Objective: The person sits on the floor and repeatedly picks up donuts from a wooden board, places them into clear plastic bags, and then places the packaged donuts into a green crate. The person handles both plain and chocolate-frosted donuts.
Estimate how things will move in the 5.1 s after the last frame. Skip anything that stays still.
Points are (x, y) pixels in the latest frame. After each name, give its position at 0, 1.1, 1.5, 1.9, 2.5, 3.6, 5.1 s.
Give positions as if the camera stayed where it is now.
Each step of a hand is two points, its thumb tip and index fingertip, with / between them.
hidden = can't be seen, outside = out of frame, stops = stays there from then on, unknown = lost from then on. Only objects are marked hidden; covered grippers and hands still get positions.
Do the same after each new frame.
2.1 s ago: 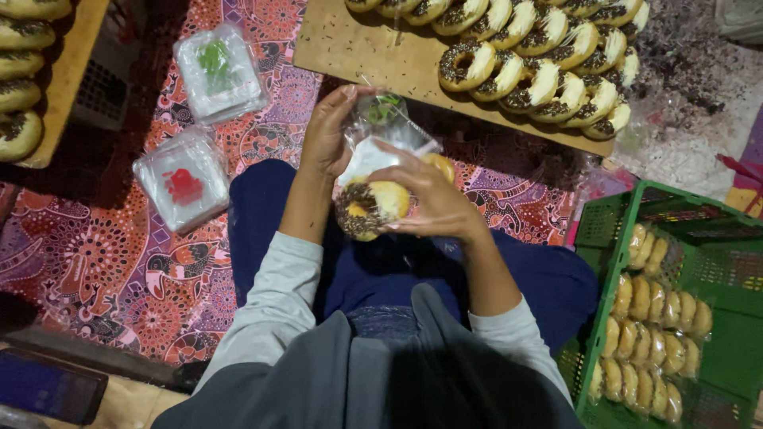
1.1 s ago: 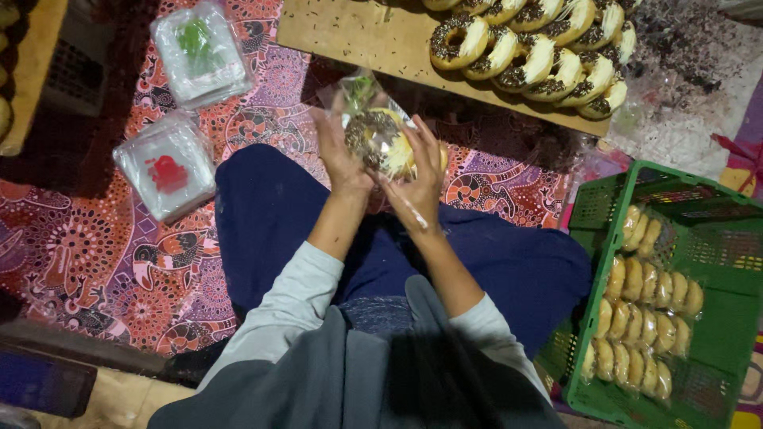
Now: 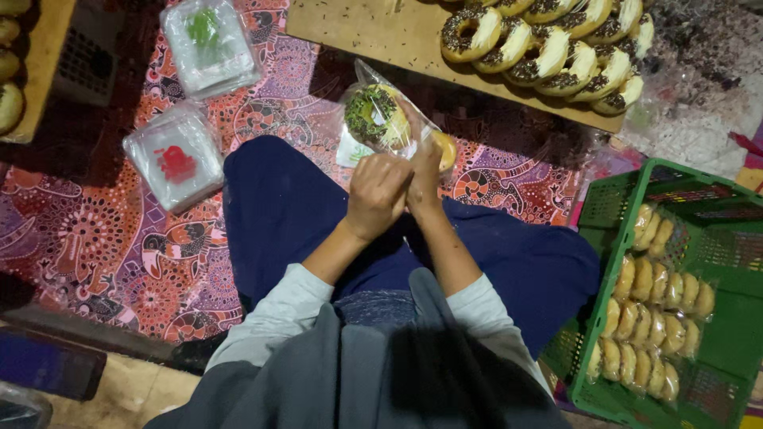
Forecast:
chocolate-sprinkle and cream donut: (378, 117) (280, 218) (277, 226) (280, 208) (287, 241) (287, 206) (300, 222)
clear plastic bag with green logo: (380, 116) (278, 211) (278, 222) (276, 202) (288, 237) (286, 206) (300, 222)
left hand: (409, 175)/(408, 163) (250, 200)/(261, 192) (262, 199)/(268, 191) (256, 197)/(260, 186) (246, 205)/(267, 205) (261, 227)/(263, 241) (269, 233)/(270, 242)
right hand: (407, 126)/(407, 95) (296, 191)/(290, 184) (265, 206)/(245, 186) (347, 163)/(338, 138) (307, 195)/(294, 200) (354, 195)/(353, 200) (356, 180)/(355, 166)

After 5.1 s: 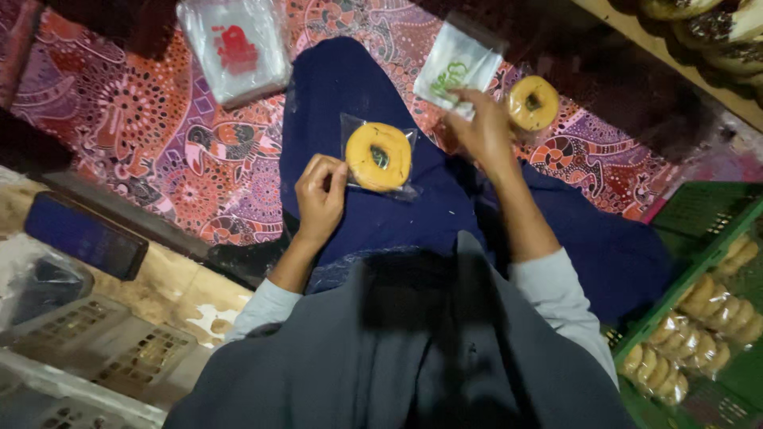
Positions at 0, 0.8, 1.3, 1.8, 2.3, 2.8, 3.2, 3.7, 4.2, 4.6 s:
chocolate-sprinkle and cream donut: (378, 156) (369, 139) (346, 164) (344, 174) (367, 152) (361, 168) (351, 140) (440, 130) (524, 117) (508, 118)
clear plastic bag with green logo: (378, 156) (355, 130) (344, 151) (345, 169) (367, 152) (361, 168) (351, 140) (440, 130) (524, 117) (508, 118)
stack of bagged donuts: (532, 106) (532, 106) (532, 106) (532, 106) (532, 106) (532, 106) (532, 106) (532, 106) (513, 132) (502, 133)
left hand: (343, 162)/(342, 172) (304, 153)/(303, 132) (295, 141)/(304, 135) (327, 140)/(330, 129) (338, 149)/(317, 121) (314, 136)/(328, 140) (320, 151)/(319, 168) (399, 141)/(393, 152) (498, 100)/(479, 103) (473, 107)/(463, 104)
right hand: (444, 117)/(447, 100) (377, 137)/(386, 117) (417, 122)/(418, 109) (360, 120)/(354, 96) (377, 168)/(384, 128) (390, 118)/(384, 121) (382, 130)/(396, 148) (453, 149)/(468, 127) (526, 111)/(544, 105) (517, 101)/(526, 107)

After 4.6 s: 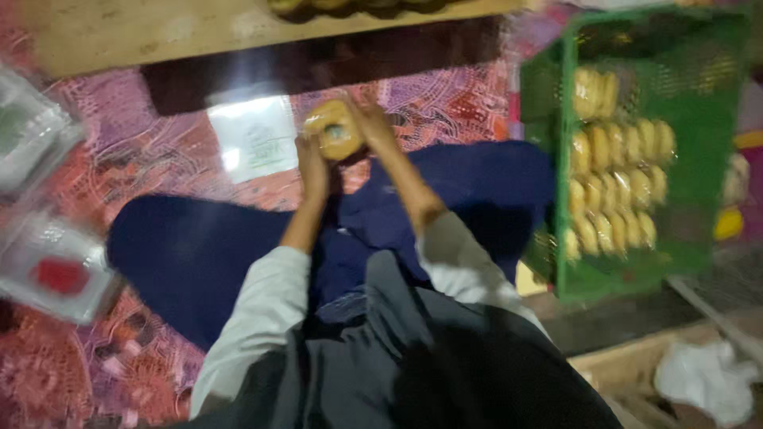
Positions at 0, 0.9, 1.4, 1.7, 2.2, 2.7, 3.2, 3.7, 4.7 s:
chocolate-sprinkle and cream donut: (335, 129) (681, 73) (628, 75) (648, 72) stops
clear plastic bag with green logo: (335, 129) (684, 72) (628, 75) (648, 72) stops
stack of bagged donuts: (341, 143) (719, 73) (681, 70) (707, 69) (707, 69) (707, 69) (707, 69) (707, 69) (661, 73)
left hand: (313, 132)/(309, 131) (553, 185)/(557, 157) (545, 171)/(547, 162) (539, 170)/(542, 162) (538, 173)/(541, 164) (540, 170)/(544, 163) (538, 173)/(541, 165) (531, 180)/(533, 170) (540, 170)/(543, 164)
right hand: (338, 102)/(355, 94) (692, 69)/(733, 51) (595, 79)/(631, 62) (585, 83)/(584, 76) (573, 116)/(581, 92) (566, 98)/(584, 80) (562, 91)/(574, 75) (555, 155)/(541, 126) (623, 79)/(653, 65)

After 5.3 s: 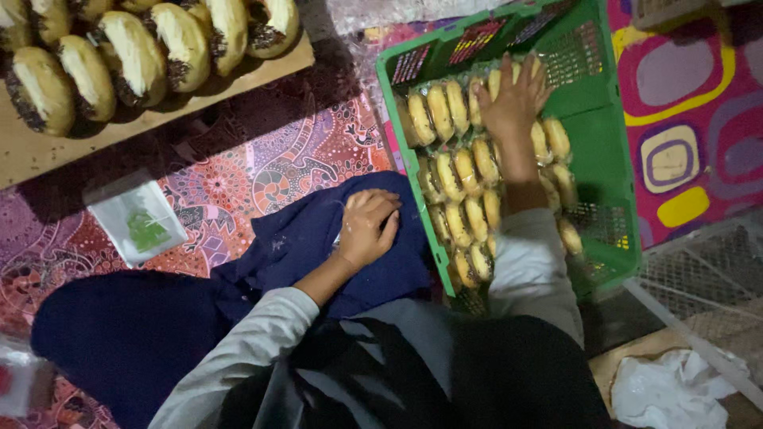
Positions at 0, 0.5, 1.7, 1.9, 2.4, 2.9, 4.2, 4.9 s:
chocolate-sprinkle and cream donut: hidden hidden (47, 89) (47, 89) (47, 89) (78, 83) (3, 291) outside
clear plastic bag with green logo: hidden (163, 223) (95, 233) (93, 229) (42, 208) (29, 199) outside outside
left hand: (396, 214)/(398, 208) (373, 242)/(377, 227) (85, 213)/(33, 203) (75, 207)/(58, 203) (50, 202)/(25, 174) (19, 187)/(13, 178) (122, 310)/(69, 303) (97, 366)/(96, 357)
right hand: (476, 83)/(510, 51) (454, 89)/(459, 69) (109, 205)/(107, 198) (84, 236)/(50, 217) (114, 219)/(60, 200) (121, 119)/(64, 32) (85, 272)/(28, 239) (69, 402)/(42, 408)

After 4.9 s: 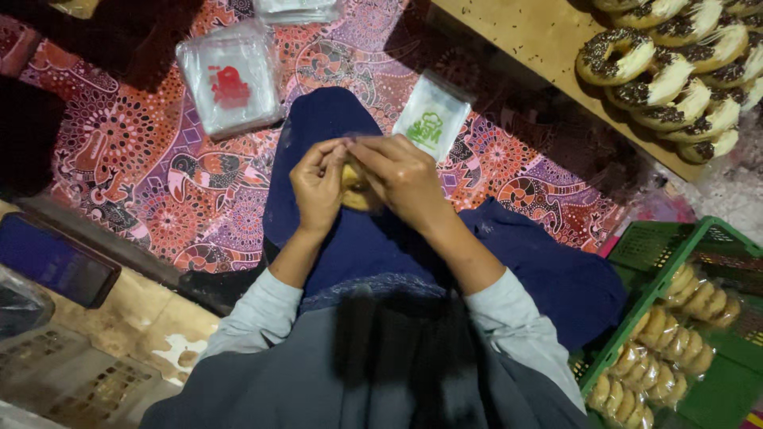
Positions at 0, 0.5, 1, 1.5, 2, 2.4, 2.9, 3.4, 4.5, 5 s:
chocolate-sprinkle and cream donut: (359, 185) (373, 159) (371, 185) (375, 165) (488, 152) (498, 158) stops
clear plastic bag with green logo: (359, 180) (373, 154) (371, 183) (373, 165) (486, 151) (498, 158) stops
chocolate-sprinkle and cream donut: hidden hidden hidden hidden hidden hidden hidden hidden outside (486, 32)
clear plastic bag with green logo: hidden hidden hidden hidden (462, 109) (452, 121) (477, 91) (476, 11) outside outside
left hand: (343, 148)/(346, 141) (363, 161)/(366, 149) (325, 141)/(353, 149) (346, 165)/(339, 181) (468, 127)/(465, 119) (446, 107)/(453, 101) (472, 50)/(472, 21) outside outside outside
right hand: (359, 163)/(354, 145) (411, 186)/(411, 147) (402, 152)/(380, 151) (407, 165)/(416, 182) (505, 144)/(505, 144) (499, 117)/(519, 110) (507, 81)/(520, 54) (500, 29)/(502, 21) (456, 16)/outside (465, 63)/(521, 10)

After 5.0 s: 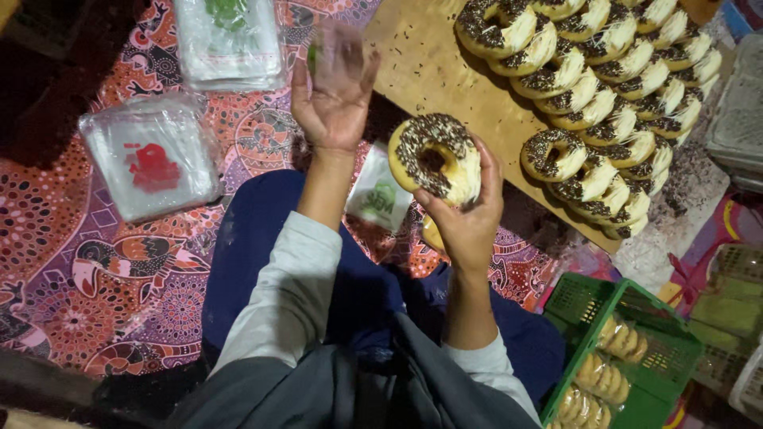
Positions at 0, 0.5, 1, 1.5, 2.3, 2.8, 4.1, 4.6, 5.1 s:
chocolate-sprinkle and cream donut: (435, 160) (420, 155) (430, 169) (436, 179) (318, 308) (305, 322) (325, 312) (334, 304) (336, 316)
clear plastic bag with green logo: (336, 60) (371, 86) (418, 133) (429, 175) (322, 296) (305, 319) (325, 309) (334, 297) (336, 311)
left hand: (297, 62)/(313, 39) (331, 74)/(353, 63) (363, 112)/(399, 86) (439, 237)/(407, 209) (300, 284)/(307, 277) (286, 272)/(287, 263) (314, 294)/(315, 281) (313, 292)/(316, 279) (323, 298)/(327, 289)
right hand: (417, 190)/(467, 141) (402, 186)/(452, 146) (404, 191)/(459, 153) (419, 205)/(472, 172) (332, 295)/(340, 271) (297, 299)/(283, 285) (326, 303)/(324, 284) (375, 273)/(386, 247) (347, 280)/(349, 248)

